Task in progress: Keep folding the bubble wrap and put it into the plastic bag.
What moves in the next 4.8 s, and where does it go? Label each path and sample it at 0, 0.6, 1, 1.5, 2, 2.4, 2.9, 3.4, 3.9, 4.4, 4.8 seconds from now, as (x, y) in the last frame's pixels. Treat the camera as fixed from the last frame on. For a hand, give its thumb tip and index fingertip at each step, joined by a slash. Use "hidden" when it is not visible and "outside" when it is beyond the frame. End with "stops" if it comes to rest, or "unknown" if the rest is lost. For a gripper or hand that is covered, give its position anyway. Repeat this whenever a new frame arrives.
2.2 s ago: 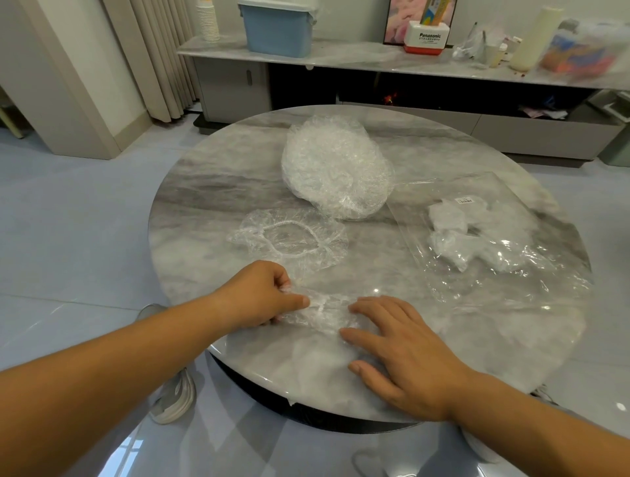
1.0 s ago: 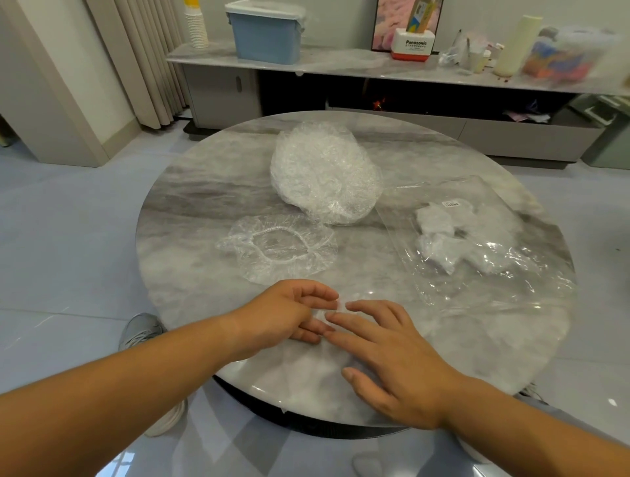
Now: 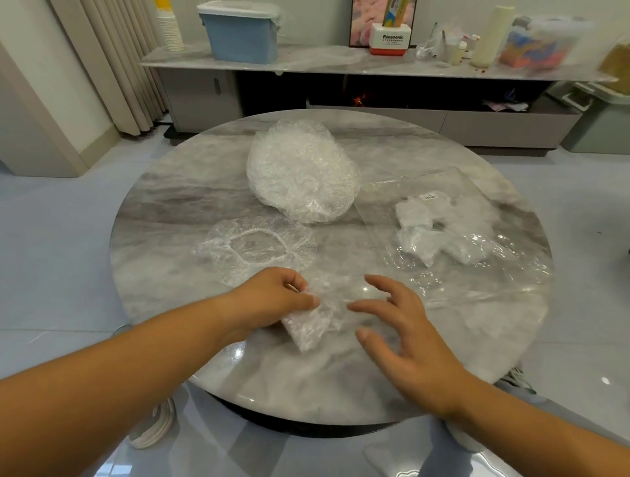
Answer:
clear plastic wrap cap: (313, 320) (331, 319) (320, 328) (311, 338) (324, 307) (362, 305) (479, 253) (483, 305) (457, 263) (448, 256) (448, 256)
clear plastic bag: (449, 234) (449, 234) (449, 234) (449, 234) (449, 234) (449, 234) (449, 234) (455, 240) (447, 234) (440, 230) (437, 228)
left hand: (320, 304)/(310, 301) (329, 312)/(324, 298) (324, 320)/(332, 313) (331, 292)/(339, 320) (332, 307)/(330, 279) (372, 312)/(371, 271) (440, 277)/(442, 282) (459, 329)/(442, 271) (460, 333)/(451, 269) (457, 335)/(447, 271) (454, 341)/(444, 276)
right hand: (354, 335)/(341, 312) (382, 268)/(351, 287) (351, 329)/(336, 309) (336, 387)/(323, 316) (366, 291)/(340, 307) (411, 265)/(367, 295) (530, 215)/(482, 241) (531, 247)/(483, 293) (514, 223)/(460, 258) (509, 232)/(470, 258) (501, 222)/(451, 255)

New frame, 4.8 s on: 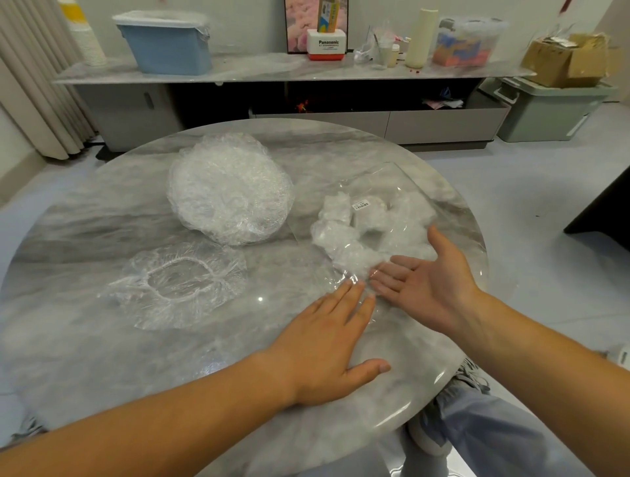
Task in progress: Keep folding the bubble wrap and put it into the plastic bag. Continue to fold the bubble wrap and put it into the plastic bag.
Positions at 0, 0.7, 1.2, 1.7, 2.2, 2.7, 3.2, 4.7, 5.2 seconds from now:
clear plastic wrap cap: (179, 282) (179, 282) (185, 283) (205, 318) (223, 335) (233, 328) (225, 335) (236, 345) (217, 365)
left hand: (386, 361)/(375, 290) (304, 319)/(298, 280) (187, 370)/(200, 323) (171, 427)/(204, 372) (183, 408)/(206, 371) (199, 352)/(190, 345) (206, 349)/(181, 331) (210, 351)/(194, 294) (205, 356)/(196, 323)
right hand: (426, 227)/(386, 263) (350, 264)/(348, 291) (199, 346)/(202, 341) (216, 391)/(238, 376) (248, 381)/(258, 389) (243, 354)/(248, 349) (226, 359)/(224, 360) (207, 340)/(211, 325) (223, 437)/(211, 383)

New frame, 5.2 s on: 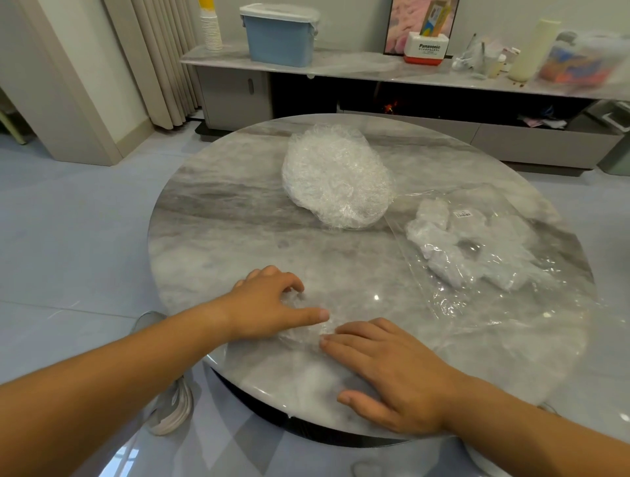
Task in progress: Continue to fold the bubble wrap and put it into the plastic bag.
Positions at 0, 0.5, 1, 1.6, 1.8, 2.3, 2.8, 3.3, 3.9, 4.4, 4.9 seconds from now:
clear plastic wrap cap: (315, 329) (313, 332) (306, 327) (334, 343) (343, 352) (339, 353) (350, 320) (368, 326) (350, 340) (384, 305) (509, 287)
left hand: (330, 316)/(307, 288) (304, 320)/(263, 318) (313, 321)/(298, 315) (332, 308)/(341, 319) (330, 323)/(342, 318) (359, 343)/(361, 316) (349, 316)/(344, 308) (361, 332)/(362, 324) (356, 294)/(362, 325) (379, 292)/(382, 273) (488, 308)/(484, 322)
right hand: (339, 388)/(324, 341) (340, 387)/(333, 361) (317, 365)/(310, 348) (356, 359)/(343, 321) (354, 374)/(333, 336) (367, 407)/(358, 380) (397, 334)/(387, 314) (411, 282)/(382, 295) (373, 390)/(358, 320) (422, 298)/(388, 314) (572, 251)/(524, 288)

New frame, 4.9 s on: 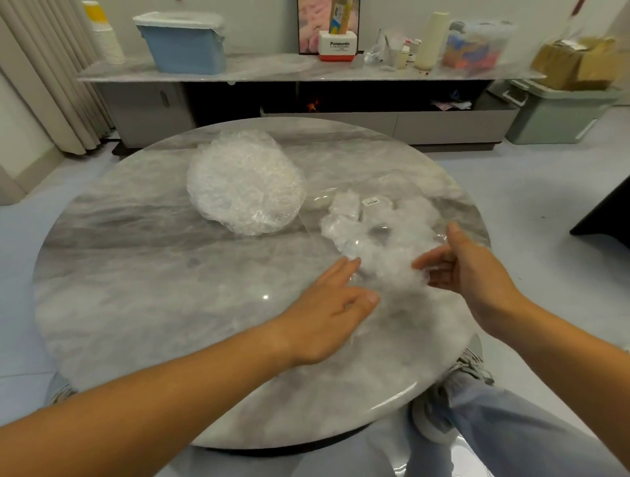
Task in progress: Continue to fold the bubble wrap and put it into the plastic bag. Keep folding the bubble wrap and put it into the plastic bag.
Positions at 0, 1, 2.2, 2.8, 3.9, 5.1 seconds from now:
clear plastic wrap cap: (402, 268) (401, 282) (398, 255) hidden hidden hidden
clear plastic wrap cap: hidden hidden hidden hidden (216, 293) (221, 333)
left hand: (377, 293)/(383, 306) (396, 335)/(381, 268) (383, 358)/(381, 300) (251, 245)/(248, 233) (225, 361)/(247, 329) (202, 343)/(202, 355)
right hand: (447, 224)/(413, 266) (437, 238)/(406, 285) (431, 250)/(428, 265) (288, 260)/(301, 285) (255, 344)/(254, 343) (252, 346)/(245, 344)

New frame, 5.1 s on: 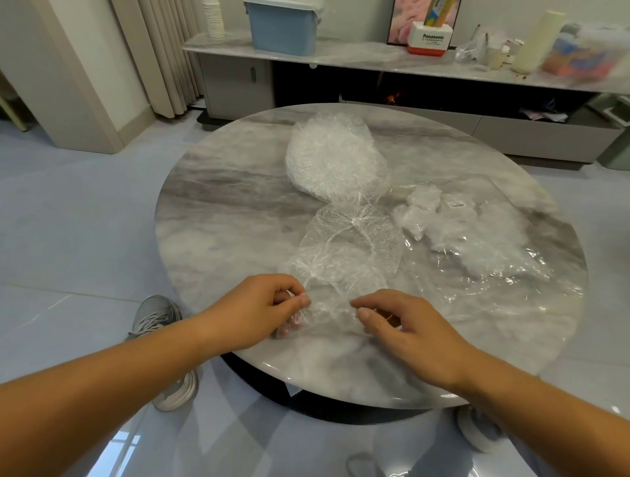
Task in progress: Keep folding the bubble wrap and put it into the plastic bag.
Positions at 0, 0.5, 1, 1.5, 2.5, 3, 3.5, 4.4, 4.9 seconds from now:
clear plastic wrap cap: (327, 293) (325, 291) (340, 312) (337, 315) (334, 341) (351, 352) (350, 348) (372, 305) (373, 323)
left hand: (308, 299)/(306, 309) (321, 299)/(294, 248) (328, 319)/(309, 248) (329, 327)/(318, 257) (337, 320)/(315, 311) (332, 319)/(352, 316) (355, 327)/(350, 305) (369, 304)/(378, 296) (377, 332)/(394, 325)
right hand: (358, 311)/(346, 308) (349, 307)/(344, 313) (350, 254)/(360, 249) (346, 286)/(345, 284) (340, 383)/(330, 354) (364, 385)/(345, 342) (368, 407)/(355, 373) (441, 295)/(386, 294) (399, 345)/(379, 309)

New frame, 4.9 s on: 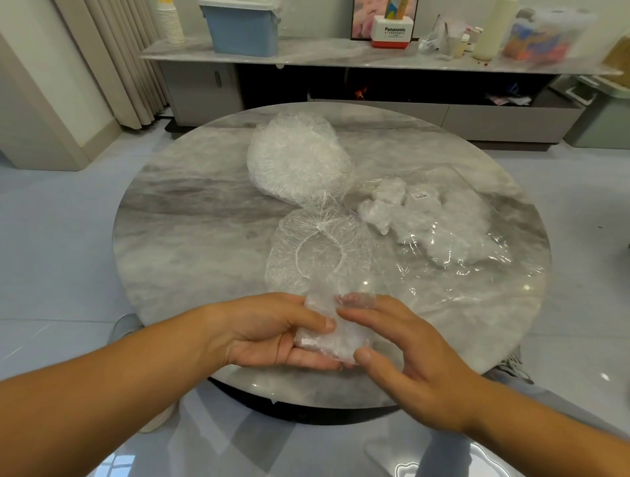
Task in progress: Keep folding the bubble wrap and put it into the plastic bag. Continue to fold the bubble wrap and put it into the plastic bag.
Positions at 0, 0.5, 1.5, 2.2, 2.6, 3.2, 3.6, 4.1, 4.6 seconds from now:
clear plastic wrap cap: (335, 325) (323, 338) (463, 248) (457, 280) (431, 243) (415, 242) hidden hidden hidden
clear plastic wrap cap: (320, 251) (320, 251) (320, 251) (320, 251) (320, 251) (320, 251) (312, 249) (309, 256) (291, 283)
left hand: (336, 334)/(356, 324) (335, 305)/(346, 329) (427, 236)/(432, 256) (449, 324)/(433, 266) (452, 324)/(441, 269) (443, 330)/(441, 280) (376, 287)/(367, 259) (285, 321)/(288, 303) (267, 300)/(273, 285)
right hand: (353, 346)/(336, 310) (348, 392)/(334, 309) (534, 207)/(476, 239) (514, 243)/(464, 282) (477, 221)/(432, 253) (481, 229)/(439, 255) (470, 244)/(459, 272) (334, 325)/(323, 308) (316, 302)/(304, 311)

